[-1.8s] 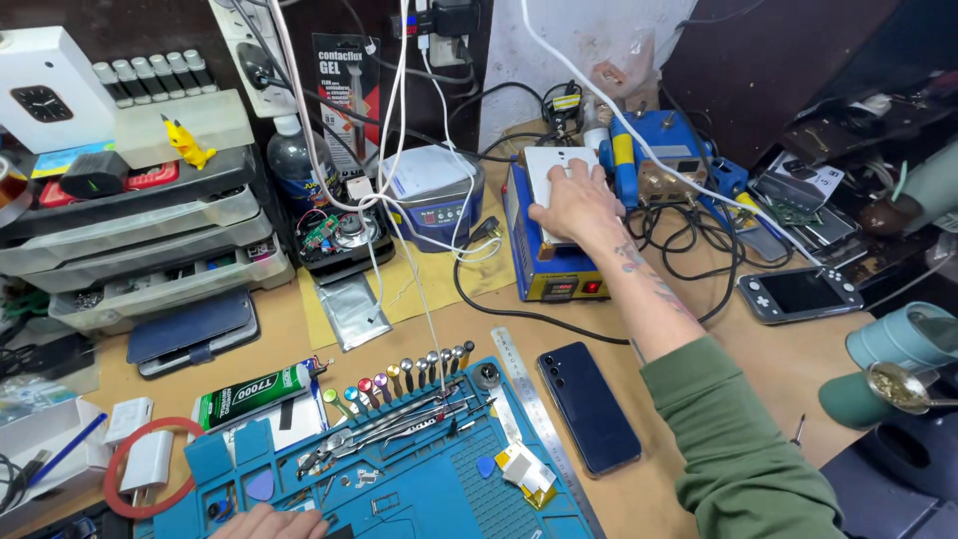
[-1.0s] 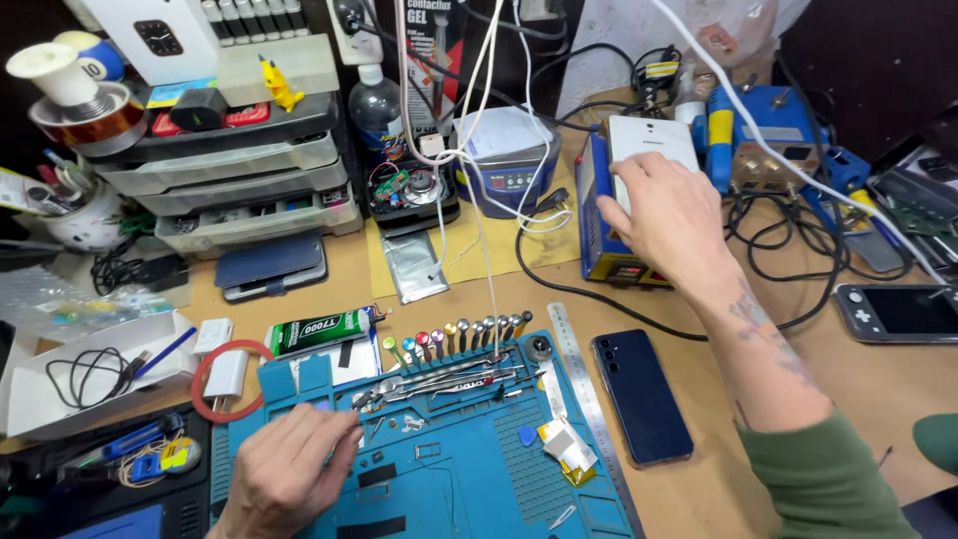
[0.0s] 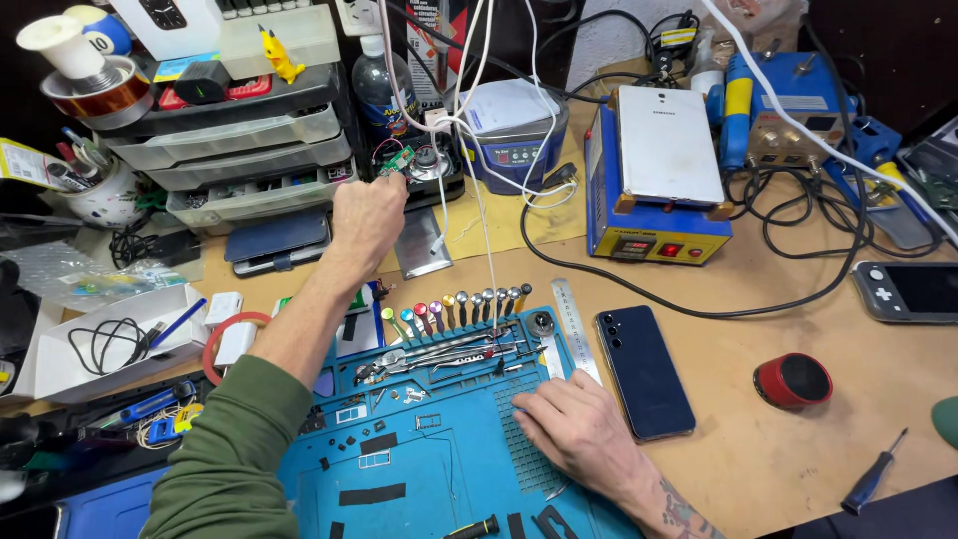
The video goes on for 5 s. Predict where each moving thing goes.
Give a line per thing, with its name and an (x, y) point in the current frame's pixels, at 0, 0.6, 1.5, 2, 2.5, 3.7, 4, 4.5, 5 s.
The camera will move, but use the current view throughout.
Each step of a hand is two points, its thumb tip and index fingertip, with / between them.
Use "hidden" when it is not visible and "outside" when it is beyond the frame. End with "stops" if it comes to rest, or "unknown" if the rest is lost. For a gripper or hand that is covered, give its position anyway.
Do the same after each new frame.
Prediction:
open black speaker housing with silver driver: (418, 162) (320, 225) (343, 526) outside outside (336, 524) (342, 529) outside outside
small green circuit board: (395, 160) (288, 234) (310, 536) outside hidden outside outside outside outside
black and yellow screwdriver: (465, 530) (465, 530) (491, 518) (479, 476) hidden (440, 493) stops
left hand: (381, 192)/(391, 195) (283, 282)/(296, 299) outside outside outside outside outside (342, 379)/(326, 400) (349, 362)/(347, 358)
right hand: (513, 412)/(517, 402) (522, 414)/(524, 404) (545, 525)/(541, 499) (522, 492)/(524, 468) (390, 516)/(377, 500) (371, 524)/(381, 534) (386, 516)/(387, 515) (382, 525)/(403, 523) (440, 517)/(454, 522)

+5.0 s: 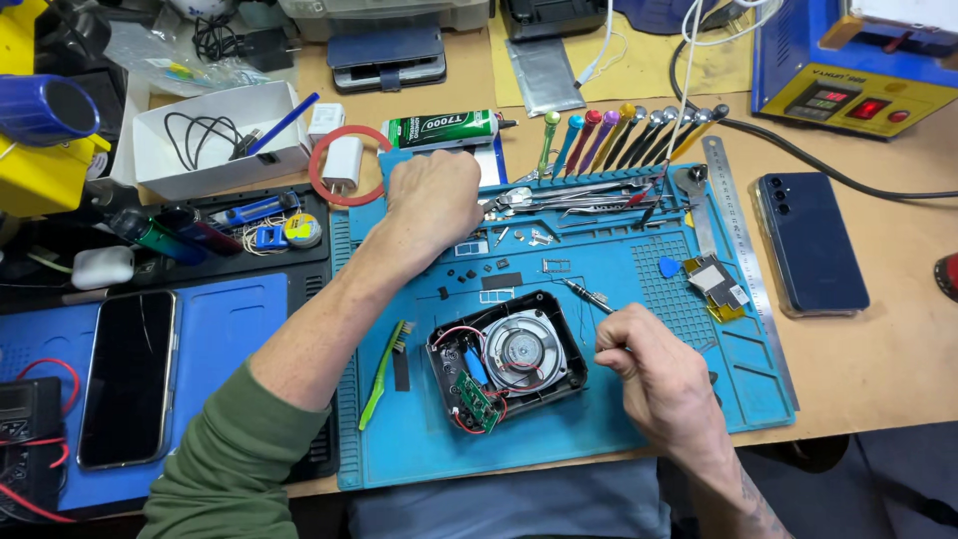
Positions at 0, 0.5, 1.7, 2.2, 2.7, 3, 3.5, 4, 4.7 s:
left hand: (463, 204)/(458, 201) (470, 196)/(474, 201) (570, 264)/(557, 276) (593, 281)/(589, 292) (654, 315)/(661, 312) (651, 304)/(652, 303) (599, 260)/(603, 264) (591, 256)/(593, 263) (617, 280)/(618, 271)
right hand: (608, 349)/(607, 363) (607, 344)/(611, 354) (672, 320)/(658, 339) (683, 305)/(671, 319) (685, 302)/(666, 315) (666, 289)/(651, 300) (642, 271)/(637, 283) (623, 276)/(618, 274) (633, 277)/(636, 268)

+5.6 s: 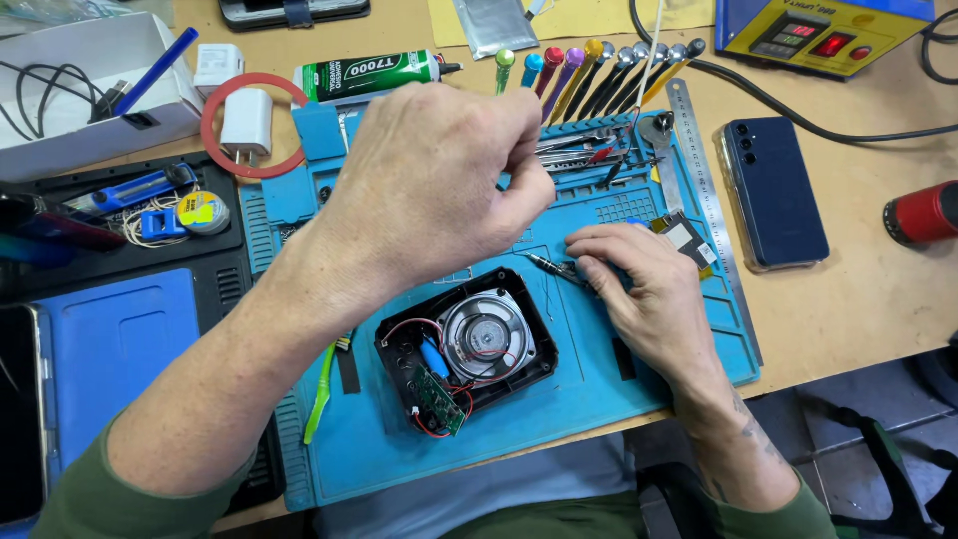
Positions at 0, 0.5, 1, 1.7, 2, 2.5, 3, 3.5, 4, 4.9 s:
open black speaker housing with silver driver: (465, 347) (465, 347) (465, 347) (465, 347) (465, 347) (448, 335) (456, 339) (451, 338) stops
small green circuit board: (436, 401) (436, 401) (436, 401) (436, 401) (436, 401) (436, 401) (441, 405) (436, 392) (444, 342) (456, 321)
black and yellow screwdriver: (581, 280) (589, 281) (593, 282) (563, 269) (583, 239) stops
left hand: (517, 164)/(504, 165) (446, 146)/(440, 151) (425, 131)/(415, 148) (456, 202)/(418, 203) (444, 277)/(429, 276) (401, 330)/(411, 326) (427, 410)/(433, 385) (422, 389)/(418, 377) (435, 328)/(418, 336) (431, 301)/(426, 322)
right hand: (579, 256)/(569, 253) (562, 276)/(551, 259) (562, 274)/(556, 254) (559, 284)/(547, 259) (488, 252)/(475, 238) (486, 353)/(459, 302) (482, 358)/(447, 321) (488, 347)/(455, 310) (480, 347)/(480, 325) (490, 323)/(477, 322)

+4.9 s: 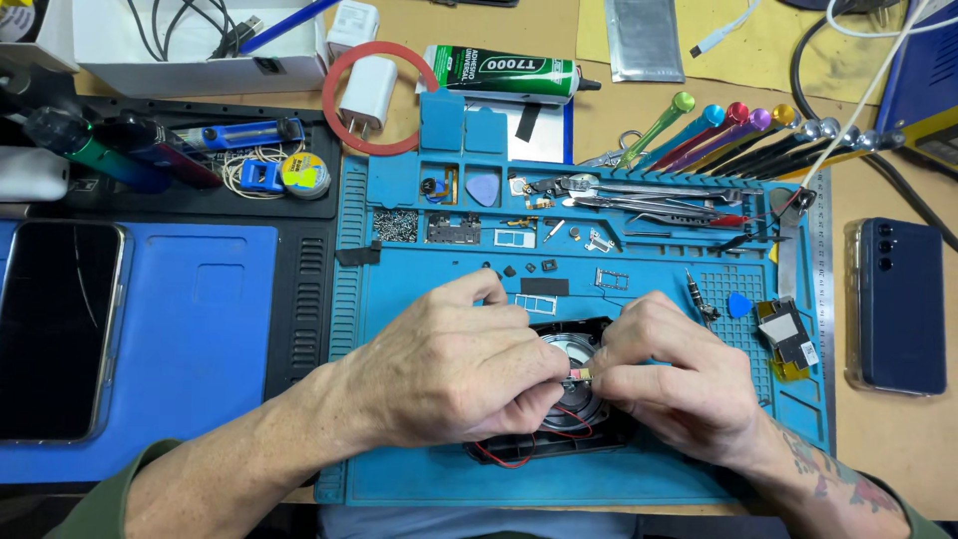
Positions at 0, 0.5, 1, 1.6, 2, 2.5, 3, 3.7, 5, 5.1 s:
small green circuit board: (566, 374) (563, 356) (570, 354) (572, 367) (569, 380) (568, 371) (572, 377) (570, 371) (568, 363) (568, 360)
left hand: (558, 355)/(546, 375) (574, 378)/(568, 347) (575, 381)/(580, 335) (563, 352)/(585, 332) (558, 349)/(582, 350) (559, 340)/(583, 338) (563, 344)/(583, 345) (567, 349)/(580, 341) (569, 349)/(581, 334) (564, 345)/(578, 326)
right hand: (613, 395)/(592, 385) (608, 381)/(602, 366) (620, 380)/(624, 363) (622, 385)/(603, 369) (612, 402)/(602, 394) (613, 402)/(611, 392) (608, 410)/(614, 400) (619, 385)/(600, 373) (620, 382)/(602, 364) (615, 391)/(610, 374)

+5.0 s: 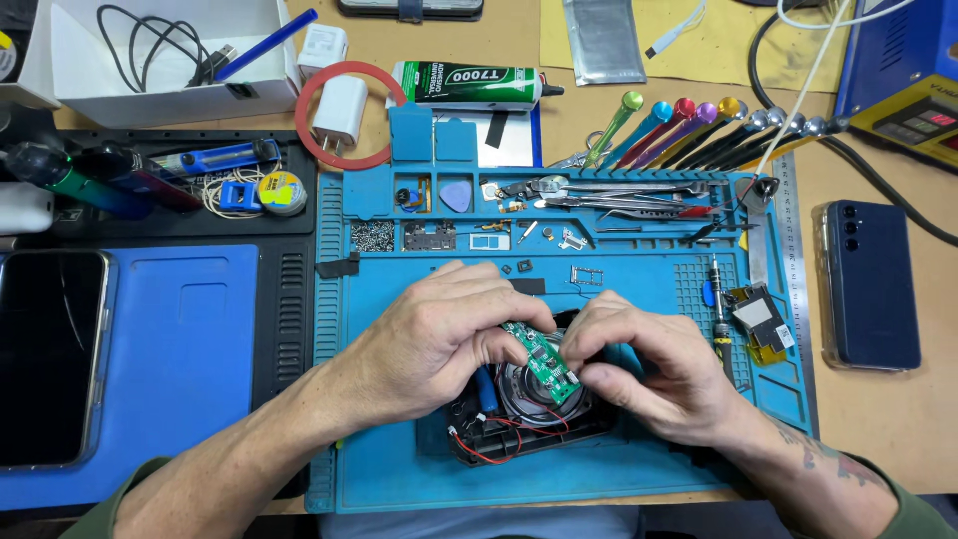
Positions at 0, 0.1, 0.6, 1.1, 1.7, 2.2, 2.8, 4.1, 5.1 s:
small green circuit board: (540, 361) (540, 358) (544, 361) (545, 366) (548, 357) (550, 372) (548, 354) (560, 383) (551, 368)
left hand: (536, 346)/(549, 331) (531, 342)/(545, 324) (534, 344)/(550, 326) (537, 345)/(552, 333) (537, 343)/(551, 324) (542, 347)/(552, 348) (539, 362)/(550, 329) (550, 382)/(560, 351) (539, 364)/(555, 334)
right hand: (587, 375)/(571, 359) (583, 384)/(579, 368) (599, 376)/(574, 361) (590, 378)/(571, 367) (582, 389)/(591, 377) (581, 377)/(578, 388) (594, 380)/(596, 362) outside (593, 391)/(594, 385)

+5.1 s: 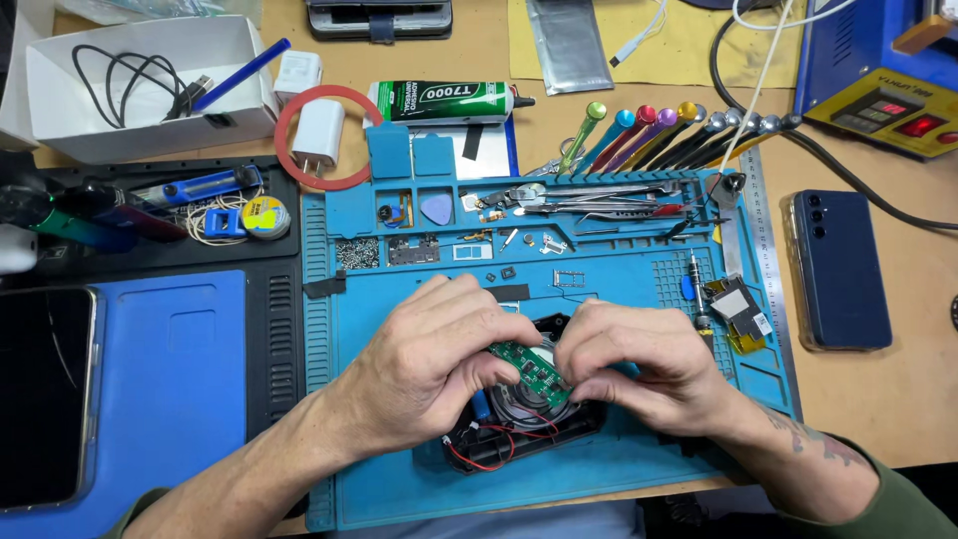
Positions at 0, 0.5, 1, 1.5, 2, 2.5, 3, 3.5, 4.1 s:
small green circuit board: (531, 373) (531, 379) (530, 392) (531, 408) (534, 417) (528, 410) (533, 418) (534, 407) (537, 403)
left hand: (518, 370)/(534, 340) (529, 357)/(531, 350) (531, 406)/(526, 372) (502, 450)/(510, 385) (497, 387)/(515, 389) (495, 407)/(492, 426) (491, 446)/(493, 446) (490, 409)/(493, 423) (489, 429)/(496, 425)
right hand: (573, 392)/(575, 386) (566, 382)/(554, 389) (595, 361)/(565, 342) (569, 373)/(557, 362) (579, 404)/(574, 405) (564, 436)/(554, 394) (562, 433)/(547, 393) (559, 418)/(550, 382) (564, 419)/(551, 371)

